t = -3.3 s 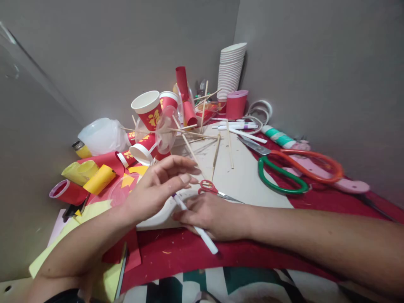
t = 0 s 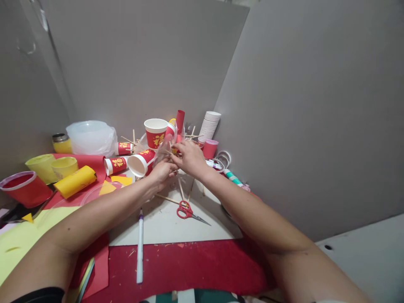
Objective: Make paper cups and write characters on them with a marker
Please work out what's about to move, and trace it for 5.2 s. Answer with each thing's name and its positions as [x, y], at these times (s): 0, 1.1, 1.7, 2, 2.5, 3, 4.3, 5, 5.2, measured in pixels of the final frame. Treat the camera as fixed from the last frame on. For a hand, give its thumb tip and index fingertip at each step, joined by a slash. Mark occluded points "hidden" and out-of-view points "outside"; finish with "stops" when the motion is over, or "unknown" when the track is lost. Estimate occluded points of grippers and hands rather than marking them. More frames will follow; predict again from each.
red paper cup wheel on stick frame: [162, 150] [161, 151] [160, 151] [159, 152] [160, 158] [163, 159] [174, 153] [168, 152] [168, 152]
left hand: [180, 153]/[180, 154] [185, 169]/[187, 156] [188, 171]/[193, 156] [189, 175]/[191, 158] [178, 241]/[188, 237] [134, 145]/[129, 142] [149, 148]/[147, 146] [148, 154]/[152, 151] [151, 155]/[151, 153]
right hand: [171, 155]/[171, 149] [184, 154]/[182, 155] [184, 157]/[181, 140] [183, 156]/[178, 151] [183, 158]/[179, 155] [184, 157]/[184, 156] [201, 155]/[203, 154] [195, 158]/[197, 153] [195, 160]/[202, 145]

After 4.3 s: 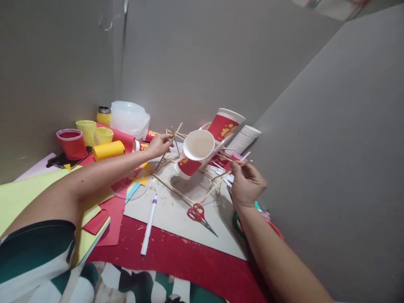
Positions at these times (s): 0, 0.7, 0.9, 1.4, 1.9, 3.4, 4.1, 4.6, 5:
yellow paper cup with written character: [104, 136] [104, 136] [104, 136] [104, 136] [104, 136] [104, 136] [104, 136] [105, 136] [112, 126]
left hand: [178, 140]/[176, 138] [177, 145]/[181, 143] [179, 147]/[179, 145] [174, 149]/[176, 149] [169, 150]/[169, 150] [152, 154]/[153, 147] [92, 128]/[93, 126] [110, 135]/[107, 130] [105, 120]/[103, 119]
right hand: [232, 162]/[234, 162] [225, 163]/[227, 159] [224, 165]/[236, 153] [227, 174]/[239, 161] [213, 168]/[213, 161] [197, 219]/[191, 211] [171, 254]/[162, 253] stops

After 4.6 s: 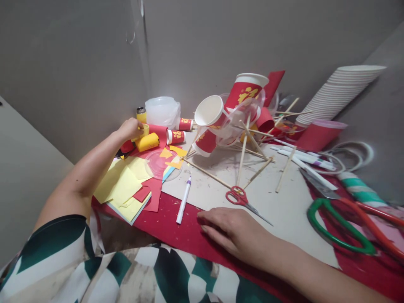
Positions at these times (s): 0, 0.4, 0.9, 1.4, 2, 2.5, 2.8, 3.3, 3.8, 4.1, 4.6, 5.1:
yellow paper cup with written character: [143, 130] [145, 121] [197, 163] [228, 166] [214, 170] [212, 168] [220, 182] [231, 182] [225, 189] [226, 183] [228, 187] [230, 192]
left hand: [146, 129]/[144, 126] [139, 117]/[138, 117] [186, 154]/[185, 151] [221, 168]/[220, 137] [220, 189]/[221, 173] [218, 186]/[219, 171] [219, 198]/[226, 174] [221, 181]/[224, 166] [219, 172]/[225, 177] [218, 165]/[222, 169] [215, 167]/[222, 172] [215, 166]/[226, 187]
right hand: [204, 225]/[197, 225] [204, 224]/[197, 223] [225, 192]/[214, 167] [224, 187]/[235, 153] [213, 198]/[234, 156] [228, 184]/[248, 150] [246, 182]/[243, 159] [244, 173]/[244, 177] [244, 180]/[237, 171] [245, 180]/[240, 183] [245, 182]/[238, 182] [245, 186]/[237, 184]

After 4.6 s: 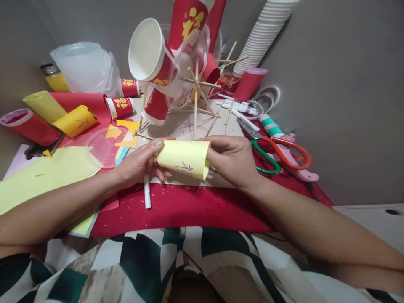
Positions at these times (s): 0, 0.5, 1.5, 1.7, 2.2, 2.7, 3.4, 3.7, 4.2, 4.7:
yellow paper cup with written character: [184, 159] [187, 164] [191, 156] [185, 141] [182, 143] [183, 151] [173, 164] stops
plain yellow paper cup: [45, 107] [45, 107] [45, 107] [45, 107] [45, 107] [45, 107] [45, 107] [52, 114] [23, 63] [34, 60]
left hand: [167, 141]/[177, 143] [167, 139]/[183, 159] [174, 153]/[180, 149] [163, 136]/[176, 145] [163, 138]/[179, 148] [147, 123]/[144, 136] [61, 95]/[46, 86] [54, 90]/[48, 85] [25, 68]/[8, 64] outside
right hand: [199, 149]/[192, 151] [199, 153]/[192, 154] [195, 141]/[196, 151] [214, 129]/[201, 126] [194, 156]/[191, 147] [194, 162]/[194, 167] [184, 172]/[171, 156] [185, 172]/[171, 151] [188, 168]/[177, 145] [196, 164]/[195, 137]

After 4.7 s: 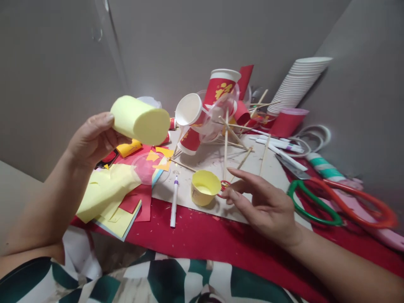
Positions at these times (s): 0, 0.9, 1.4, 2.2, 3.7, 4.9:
plain yellow paper cup: [140, 120] [248, 154] [258, 151] [238, 142] [226, 144] [206, 140]
left hand: [117, 116]/[121, 122] [232, 152]/[242, 106] [281, 193]/[262, 150] [222, 148]/[237, 150] [228, 174]/[230, 135] [215, 160]/[234, 136]
right hand: [228, 193]/[228, 168] [262, 192]/[252, 130] [260, 191]/[268, 126] [275, 182]/[303, 121] [295, 148]/[292, 116] [272, 108]/[279, 87]

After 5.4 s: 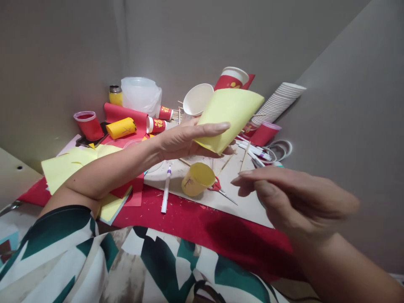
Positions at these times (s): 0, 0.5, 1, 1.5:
plain yellow paper cup: [227, 119] [223, 120] [226, 134] [230, 135]
left hand: [237, 127]/[240, 125] [229, 115]/[236, 125] [232, 150]/[233, 129] [237, 162]/[237, 127]
right hand: [248, 184]/[244, 175] [254, 160]/[251, 152] [265, 149]/[298, 121] [251, 149]/[256, 126]

